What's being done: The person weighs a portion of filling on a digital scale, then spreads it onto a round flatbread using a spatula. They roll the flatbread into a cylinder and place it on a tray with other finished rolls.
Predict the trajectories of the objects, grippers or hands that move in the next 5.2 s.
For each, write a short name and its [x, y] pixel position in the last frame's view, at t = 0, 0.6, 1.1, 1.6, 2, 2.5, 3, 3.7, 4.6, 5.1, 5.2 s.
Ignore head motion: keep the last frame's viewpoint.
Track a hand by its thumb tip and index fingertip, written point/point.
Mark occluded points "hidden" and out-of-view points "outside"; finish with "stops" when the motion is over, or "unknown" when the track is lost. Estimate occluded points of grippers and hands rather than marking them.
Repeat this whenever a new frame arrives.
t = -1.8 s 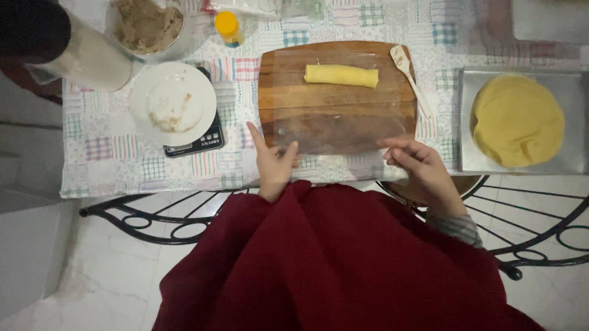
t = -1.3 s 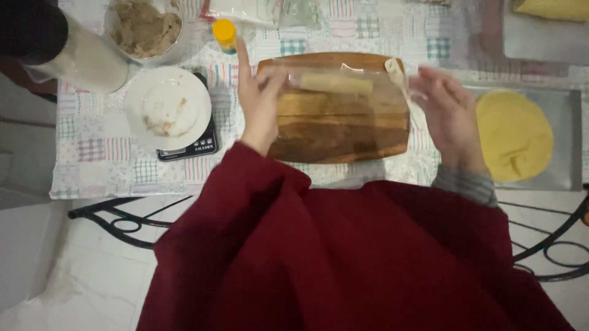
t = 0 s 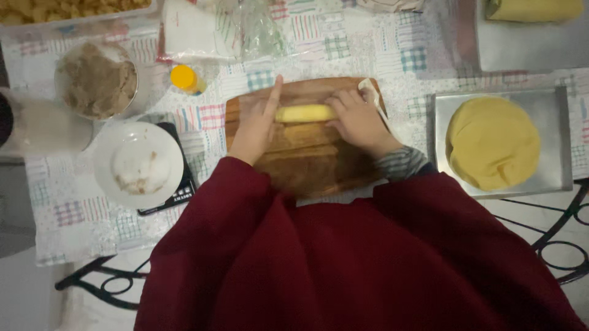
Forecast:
rolled yellow flatbread: [307, 113] [309, 122] [309, 122] [309, 122] [309, 122] [307, 121] [306, 97] [303, 87] [416, 33] outside outside
clear plastic sheet: [309, 107] [312, 107] [307, 116] [314, 124] [316, 134] [319, 144] [319, 144] [319, 144] [329, 138] [332, 114] [328, 105]
left hand: [274, 123]/[276, 77] [257, 104]/[217, 89] [244, 148]/[230, 110] [272, 135]/[260, 94] [269, 177]/[264, 127] [287, 140]/[281, 89] [291, 112]/[266, 60] [303, 94]/[282, 36] [313, 130]/[282, 81] [309, 95]/[286, 44] [302, 86]/[276, 34]
right hand: [328, 124]/[327, 101] [369, 104]/[376, 85] [376, 138]/[372, 131] [373, 119]/[368, 98] [381, 139]/[370, 131] [321, 136]/[315, 104] [319, 113]/[314, 88] [311, 104]/[300, 87] [446, 24]/[420, 5] outside outside

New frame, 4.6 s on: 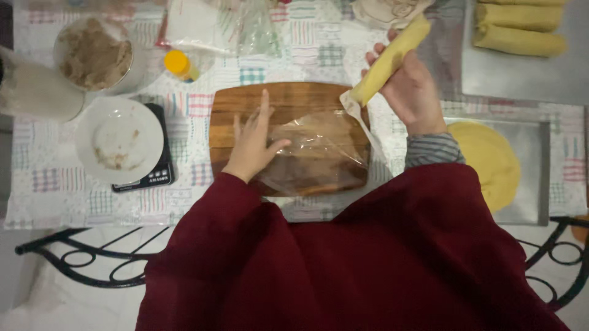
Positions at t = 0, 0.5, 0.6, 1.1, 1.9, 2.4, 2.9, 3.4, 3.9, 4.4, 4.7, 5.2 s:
rolled yellow flatbread: [390, 60] [517, 26] [564, 13] [516, 35] [512, 28] [524, 46] stops
clear plastic sheet: [308, 152] [313, 128] [310, 119] [307, 107] [307, 106] [303, 106] [310, 113] [298, 112] [296, 123] [304, 137] [304, 132] [305, 131]
left hand: [290, 142]/[262, 92] [288, 108]/[269, 58] [281, 99]/[259, 48] [269, 84]/[245, 40] [268, 84]/[242, 44] [257, 76]/[236, 47] [261, 101]/[250, 66] [267, 143]/[241, 119] [289, 135]/[243, 113] [264, 171]/[228, 160] [290, 192]/[245, 177] [299, 168]/[283, 135]
right hand: [413, 53]/[392, 34] [564, 0]/outside outside [518, 49]/[511, 23] [558, 8]/outside outside [370, 134]/[376, 118] [338, 144]/[339, 139] [330, 171]/[332, 170] [374, 81]/[377, 83] [356, 63]/[362, 57] [370, 80]/[380, 59]

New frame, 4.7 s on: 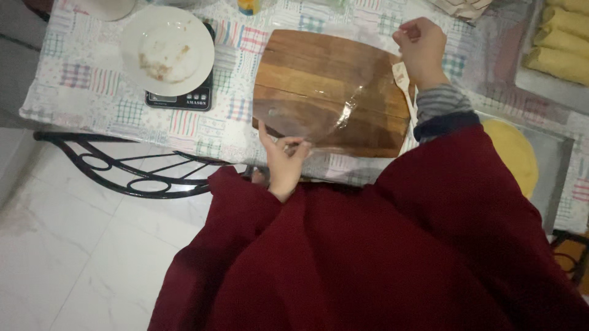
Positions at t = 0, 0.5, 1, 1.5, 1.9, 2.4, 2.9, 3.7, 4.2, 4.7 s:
round yellow flatbread: [509, 154] [509, 154] [509, 154] [509, 154] [509, 154] [509, 154] [509, 154] [509, 154] [500, 135] [498, 142]
left hand: [304, 146]/[263, 122] [319, 124]/[313, 83] [308, 146]/[297, 107] [307, 148]/[296, 108] [306, 148]/[295, 107] [305, 149]/[296, 107] [308, 146]/[300, 104] [265, 107]/[244, 75] [355, 70]/[354, 22] [480, 158]/[496, 144]
right hand: [397, 33]/[404, 28] [407, 53]/[423, 33] [368, 104]/[387, 94] [364, 104]/[373, 101] [366, 94]/[382, 81] [378, 80]/[395, 69] [404, 66]/[415, 57] [544, 148]/[556, 140] [491, 170]/[509, 160] [492, 171]/[500, 168]

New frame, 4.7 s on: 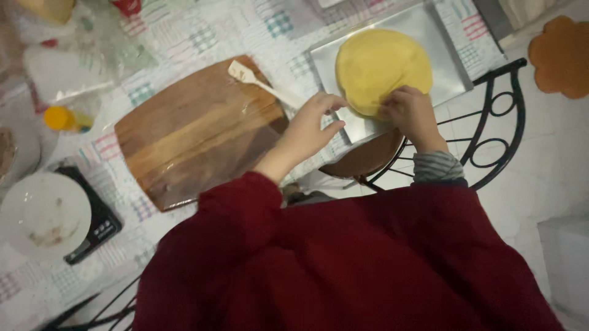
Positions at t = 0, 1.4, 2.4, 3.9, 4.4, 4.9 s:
clear plastic sheet: [204, 138] [204, 138] [204, 138] [204, 138] [178, 128] [206, 121]
round yellow flatbread: [384, 73] [265, 89] [145, 187] [165, 116] [164, 123] [156, 91]
left hand: [345, 122]/[349, 101] [261, 86]/[261, 79] [147, 184]/[146, 187] [165, 132]/[154, 106] [188, 129]/[173, 95] [199, 119]/[176, 91]
right hand: [384, 110]/[388, 103] [336, 62]/[329, 55] [211, 149]/[207, 148] [189, 128]/[184, 123] [173, 99]/[160, 93] [193, 47]/[187, 42]

